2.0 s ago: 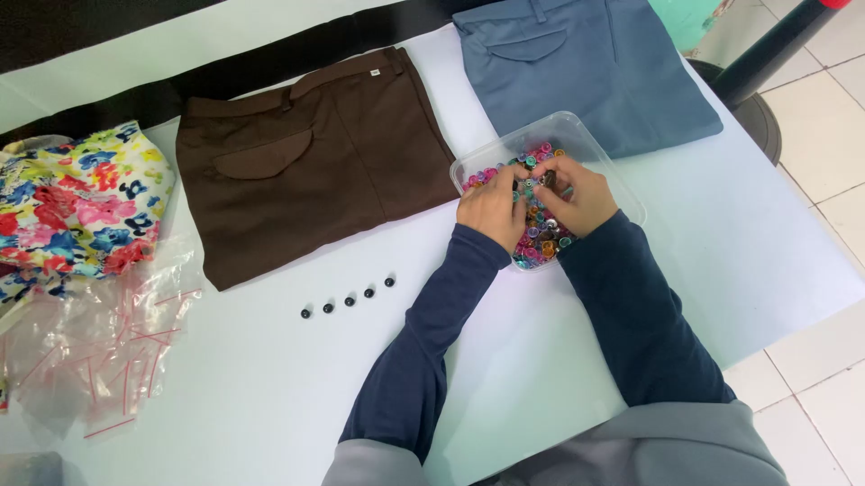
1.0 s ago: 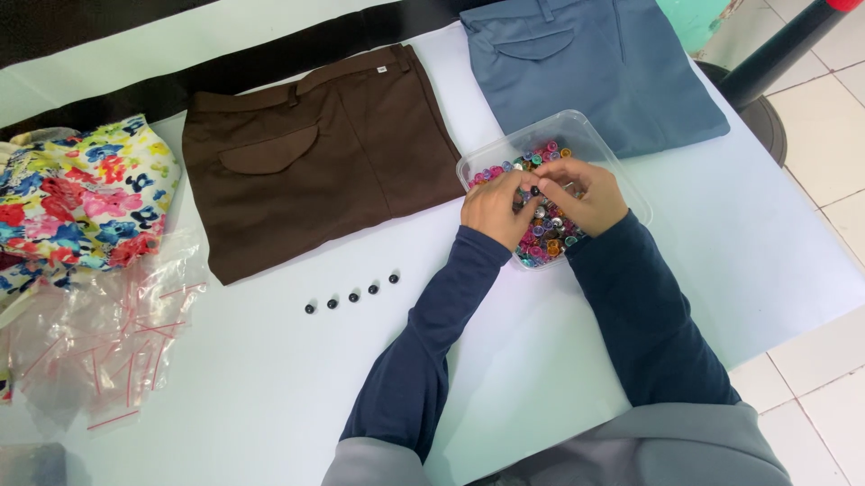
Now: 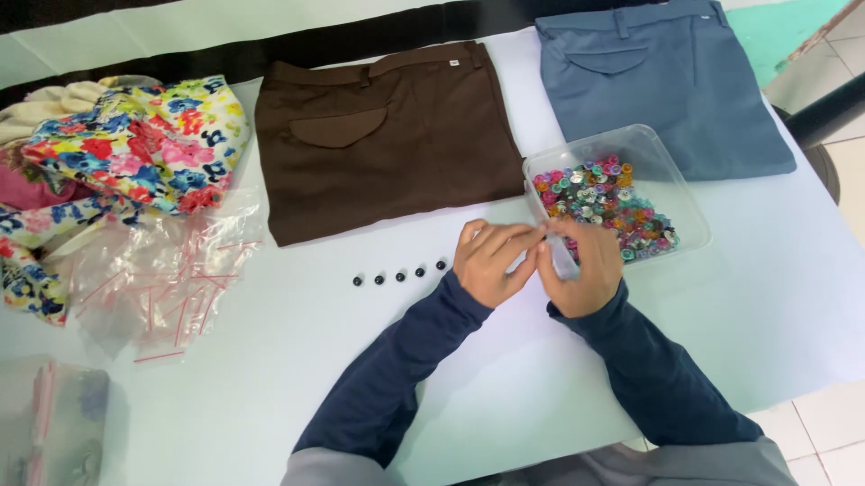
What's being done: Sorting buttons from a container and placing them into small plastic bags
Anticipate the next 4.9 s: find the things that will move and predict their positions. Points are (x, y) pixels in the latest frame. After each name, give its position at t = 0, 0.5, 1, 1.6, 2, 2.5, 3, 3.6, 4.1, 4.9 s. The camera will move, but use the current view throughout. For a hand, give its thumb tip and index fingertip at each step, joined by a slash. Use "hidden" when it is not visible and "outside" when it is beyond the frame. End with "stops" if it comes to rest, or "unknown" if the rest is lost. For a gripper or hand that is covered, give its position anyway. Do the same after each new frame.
small black button: (545, 232) (421, 304) (412, 298) stops
small black button: hidden hidden hidden hidden hidden hidden hidden (587, 199) (539, 238) (381, 309)
left hand: (535, 245)/(544, 234) (418, 313)/(422, 298) (408, 308)/(409, 287) (413, 303)/(413, 283) (557, 264)/(562, 239) (571, 235)/(568, 225) (582, 232)/(576, 206) (588, 208)/(585, 199) (539, 238)/(535, 238) (385, 312)/(386, 306)
right hand: (541, 236)/(551, 222) (436, 315)/(436, 301) (421, 305)/(422, 296) (436, 303)/(433, 291) (595, 210)/(589, 195) (573, 232)/(581, 220) (587, 207)/(581, 210) (587, 192)/(590, 182) (547, 241)/(538, 235) (424, 310)/(422, 292)

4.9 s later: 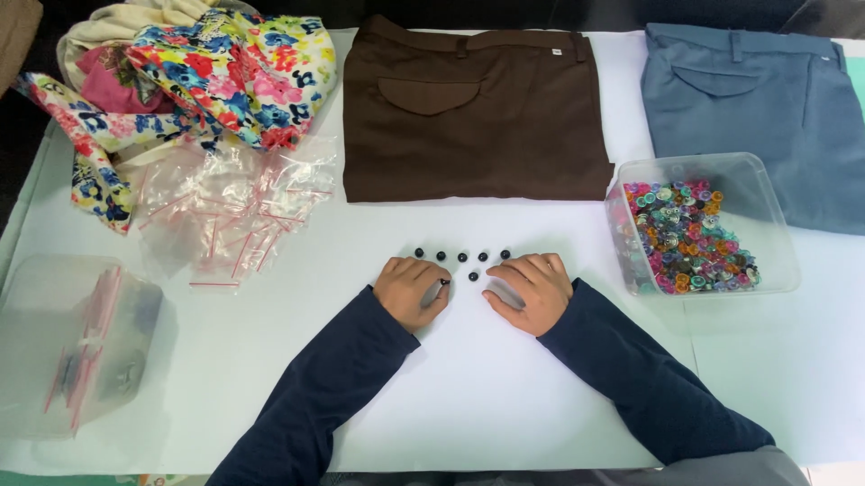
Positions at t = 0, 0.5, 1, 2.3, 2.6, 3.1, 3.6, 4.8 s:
small clear zip bag: hidden hidden hidden hidden hidden (263, 263) (298, 281) (457, 276)
left hand: (444, 285)/(447, 279) (444, 282)/(448, 273) (443, 284)/(446, 275) (247, 276)/(227, 260) (250, 270)/(241, 260) (259, 272)/(254, 265) (321, 292)/(302, 272) (458, 270)/(453, 277)
right hand: (486, 291)/(489, 272) (471, 282)/(474, 272) (472, 282)/(474, 272) (263, 280)/(244, 253) (263, 265)/(248, 239) (275, 250)/(272, 244) (318, 259)/(289, 253) (482, 274)/(479, 267)

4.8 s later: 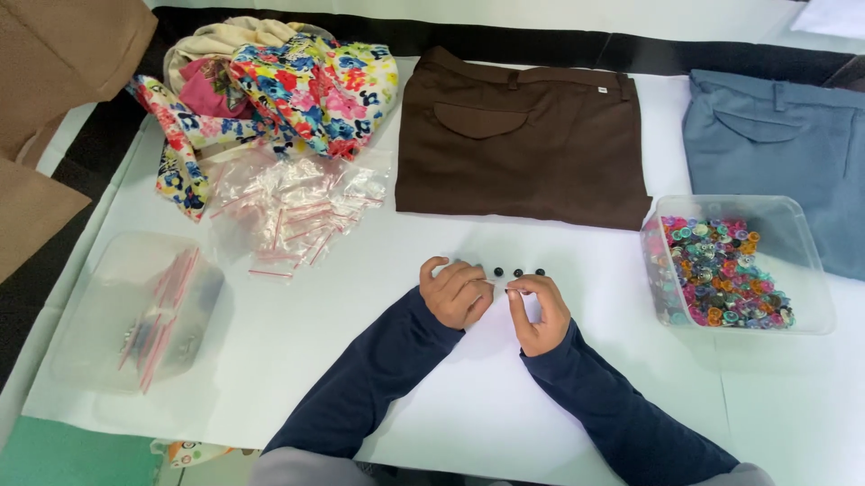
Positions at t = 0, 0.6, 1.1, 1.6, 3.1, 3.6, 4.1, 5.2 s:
small clear zip bag: (489, 289) (480, 268) (490, 279) (488, 281) (476, 288) (441, 251) (434, 255) (434, 280)
small black button: (475, 271) (475, 271) (475, 271) (475, 271) (475, 271) (475, 271) (490, 283) hidden
left hand: (490, 283)/(484, 290) (502, 286)/(500, 267) (502, 285)/(495, 257) (502, 283)/(502, 255) (495, 305)/(488, 256) (466, 265)/(438, 220) (435, 259)/(448, 226) (424, 255)/(467, 240)
right hand: (514, 289)/(511, 282) (505, 285)/(508, 283) (503, 292)/(518, 277) (501, 290)/(502, 287) (509, 293)/(514, 292) (494, 287)/(489, 270) (490, 291)/(485, 284) (488, 288)/(495, 250)

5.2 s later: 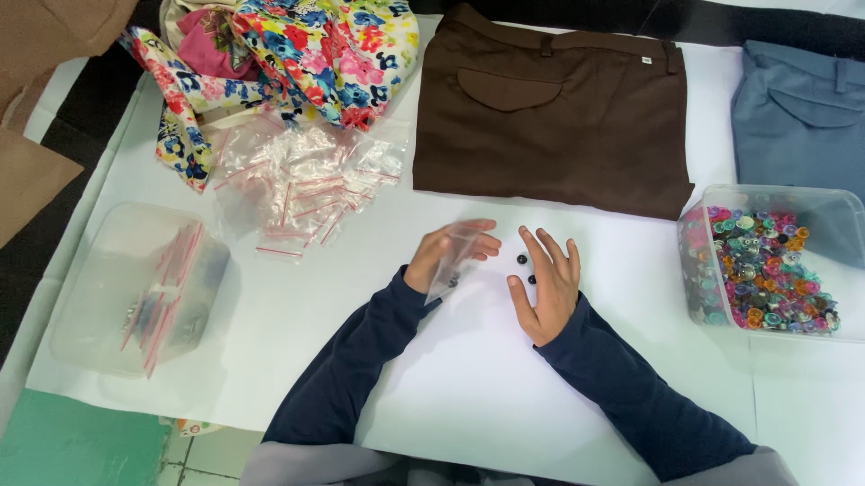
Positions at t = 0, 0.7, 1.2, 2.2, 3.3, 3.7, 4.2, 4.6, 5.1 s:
small clear zip bag: (453, 263) (477, 262) (490, 267) (487, 266) (466, 250) (502, 283) (464, 241) (472, 243) (497, 274)
small black button: hidden (529, 264) (496, 265) hidden hidden hidden hidden hidden hidden
small black button: (544, 259) (544, 259) (544, 259) (544, 259) (544, 259) (544, 259) (538, 253) (535, 249) (539, 284)
left hand: (444, 237)/(488, 221) (508, 282)/(489, 222) (516, 283)/(501, 228) (515, 278)/(502, 232) (500, 258)/(468, 215) (527, 302)/(524, 257) (486, 245)/(456, 211) (498, 250)/(475, 212) (521, 288)/(515, 240)
right hand: (511, 274)/(522, 235) (525, 267)/(531, 260) (519, 275)/(526, 264) (525, 269)/(531, 273) (518, 274)/(521, 262) (529, 287)/(541, 284) (537, 269)/(523, 242) (532, 273)/(514, 259) (535, 286)/(540, 290)

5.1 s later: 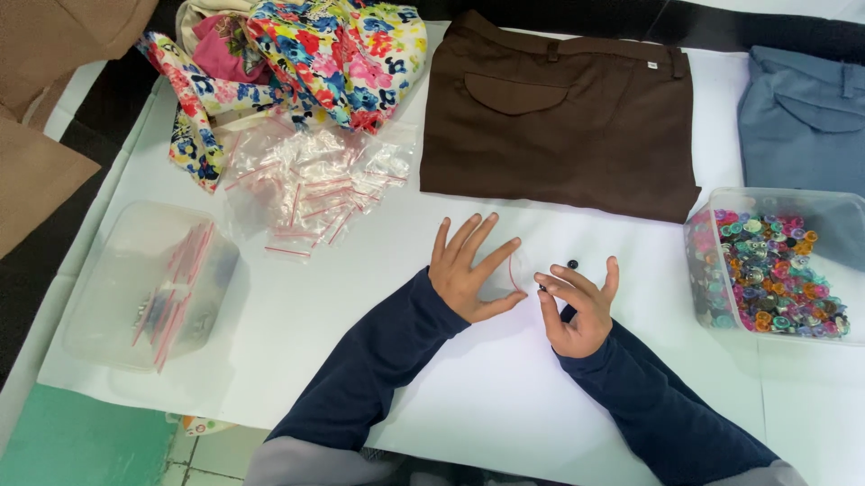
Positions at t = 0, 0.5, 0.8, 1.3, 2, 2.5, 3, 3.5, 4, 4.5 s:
small clear zip bag: (501, 275) (480, 253) (474, 246) (513, 276) (515, 278) (527, 275) (530, 252) (523, 254) (512, 248) (511, 244)
small black button: (572, 265) (572, 265) (566, 270) (556, 279) hidden hidden hidden hidden hidden hidden
left hand: (526, 289)/(519, 242) (509, 263)/(477, 216) (498, 250)/(470, 209) (529, 291)/(527, 242) (534, 297)/(513, 245) (516, 272)/(515, 261) (517, 270)/(512, 248) (511, 268)/(509, 255) (510, 263)/(509, 255) (511, 260)/(506, 249)
right hand: (540, 288)/(544, 292) (552, 266)/(568, 236) (547, 274)/(531, 248) (556, 286)/(565, 270) (523, 301)/(544, 253) (559, 274)/(551, 261) (542, 263)/(539, 262) (526, 274)/(524, 264) (543, 266)/(536, 254) (528, 275)/(524, 267)

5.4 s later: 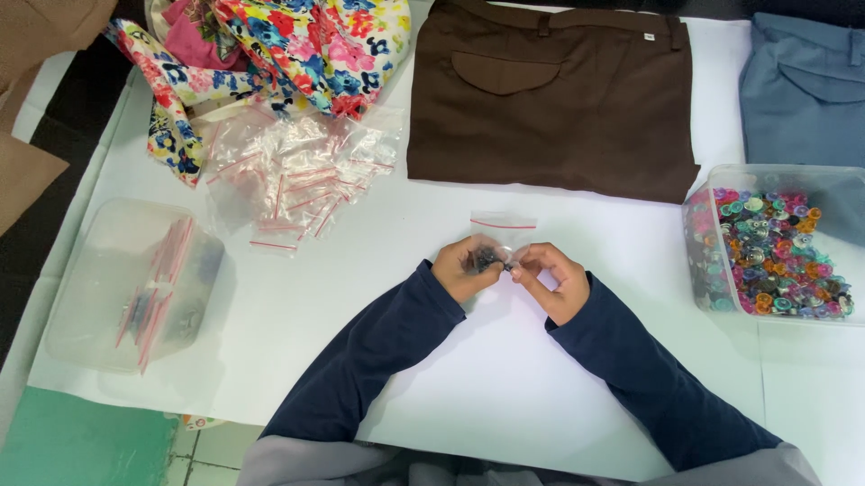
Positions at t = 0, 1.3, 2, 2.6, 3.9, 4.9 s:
small clear zip bag: (499, 243) (526, 225) (523, 230) (515, 228) (509, 270) (507, 276)
right hand: (511, 271)/(516, 261) (532, 253)/(525, 246) (514, 269)/(519, 246) (520, 267)/(525, 250) (519, 263)/(516, 257) (529, 256)/(531, 254)

